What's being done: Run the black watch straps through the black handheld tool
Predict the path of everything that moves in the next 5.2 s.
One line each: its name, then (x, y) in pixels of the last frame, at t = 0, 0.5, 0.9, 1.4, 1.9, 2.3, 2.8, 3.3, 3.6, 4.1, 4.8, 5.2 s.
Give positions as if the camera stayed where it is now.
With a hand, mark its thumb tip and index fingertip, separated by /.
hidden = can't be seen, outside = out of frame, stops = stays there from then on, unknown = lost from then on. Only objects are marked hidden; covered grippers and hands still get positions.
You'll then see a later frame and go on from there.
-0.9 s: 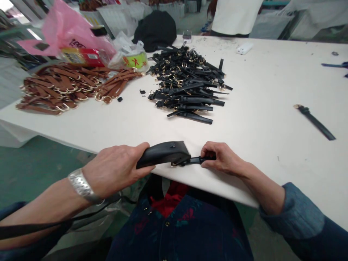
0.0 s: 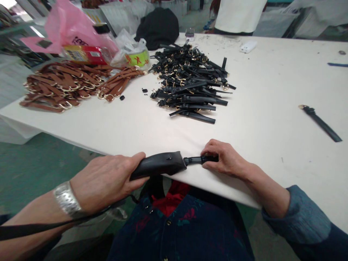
black handheld electric trimmer: (160, 165) (161, 162) (161, 162) (161, 162) (141, 158) (146, 163) (149, 162) (169, 149) (173, 148) stops
black watch strap with gold buckle: (201, 159) (197, 158) (196, 158) (195, 160) (306, 113) (328, 124) stops
black watch strap with gold buckle: (197, 117) (197, 117) (197, 117) (197, 117) (197, 117) (192, 115) (200, 143) (202, 142) (205, 144) stops
left hand: (143, 175)/(137, 168) (146, 174)/(142, 165) (148, 174)/(144, 167) (147, 175)/(145, 169) (129, 171)/(126, 167) (133, 177)/(130, 171) (137, 176)/(133, 169) (158, 162)/(151, 154) (162, 159)/(156, 153) (160, 159)/(155, 153) (158, 159)/(153, 155) (158, 156)/(153, 151)
right hand: (207, 164)/(202, 159) (196, 162)/(195, 158) (193, 164)/(191, 160) (190, 165)/(190, 159) (289, 114)/(303, 108) (195, 119)/(194, 114) (207, 143)/(202, 145) (196, 147)/(193, 143) (199, 148)/(197, 145) (208, 151)/(203, 146) (200, 144)/(201, 148) (199, 138)/(199, 140)

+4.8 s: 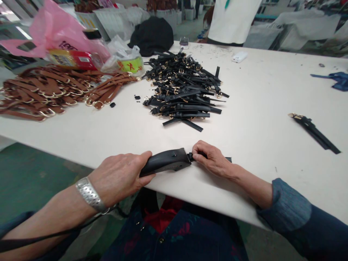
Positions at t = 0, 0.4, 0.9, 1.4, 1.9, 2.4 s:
black handheld electric trimmer: (166, 161) (165, 160) (172, 154) (168, 154) stops
left hand: (151, 174)/(145, 169) (151, 170)/(146, 164) (159, 165)/(152, 160) (157, 163)/(151, 156) (153, 165)/(147, 159) (154, 165)/(148, 158)
right hand: (195, 155)/(197, 159) (194, 148)/(194, 151) (199, 153)/(194, 149) (203, 160)/(199, 158) (201, 158)/(199, 158) (200, 150)/(199, 154)

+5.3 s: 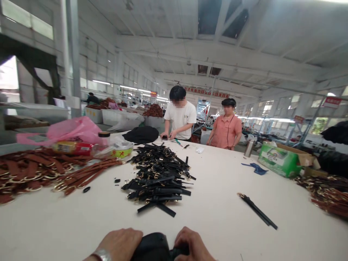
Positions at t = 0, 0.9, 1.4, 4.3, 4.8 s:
black handheld electric trimmer: (152, 248) (146, 255) (133, 258) hidden hidden
left hand: outside/(138, 247) outside outside unknown

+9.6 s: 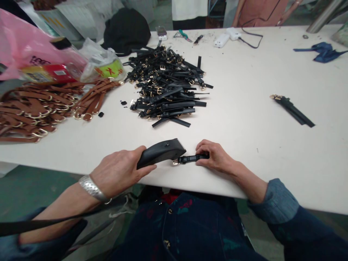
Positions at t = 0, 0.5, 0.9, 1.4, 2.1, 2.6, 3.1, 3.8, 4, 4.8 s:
black handheld electric trimmer: (162, 152) (167, 156) (164, 161) (167, 161) (165, 159) (154, 159) (143, 158) (147, 158) (146, 158) (144, 168)
black watch strap with gold buckle: (196, 157) (198, 157) (195, 158) (194, 161) (188, 162) (190, 160) (279, 105) (290, 114) stops
black watch strap with gold buckle: (179, 121) (179, 121) (179, 121) (179, 121) (179, 121) (179, 121) (179, 121) (176, 125) (186, 140) (196, 153)
black watch strap with gold buckle: hidden hidden hidden hidden hidden hidden hidden hidden (178, 121) (171, 126)
left hand: (154, 165)/(143, 160) (158, 169)/(149, 164) (153, 173)/(146, 168) (156, 174)/(151, 167) (156, 171)/(151, 165) unknown
right hand: (198, 163)/(198, 159) (199, 162)/(198, 158) (198, 162)/(196, 159) (199, 161)/(195, 158) (192, 162)/(189, 159) (186, 164)/(187, 158) (268, 110)/(275, 104) (184, 126)/(184, 131) (194, 139)/(195, 145) (210, 155)/(204, 155)

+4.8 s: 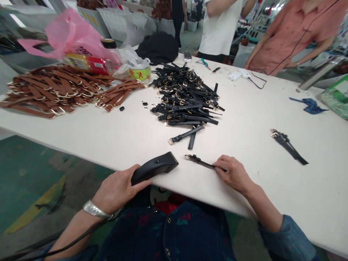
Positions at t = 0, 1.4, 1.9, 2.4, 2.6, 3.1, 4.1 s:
black handheld electric trimmer: (155, 167) (173, 162) (174, 161) (174, 163) (173, 163) stops
left hand: (150, 179)/(141, 176) (166, 173)/(156, 167) (167, 172)/(156, 167) (166, 175)/(156, 169) (166, 174)/(156, 170) (164, 175)/(155, 169) (164, 175)/(154, 172)
right hand: (218, 168)/(211, 167) (197, 169)/(195, 166) (203, 171)/(201, 167) (197, 167)/(196, 169) (197, 163)/(197, 165) (194, 157)/(195, 157) (194, 171)/(193, 166)

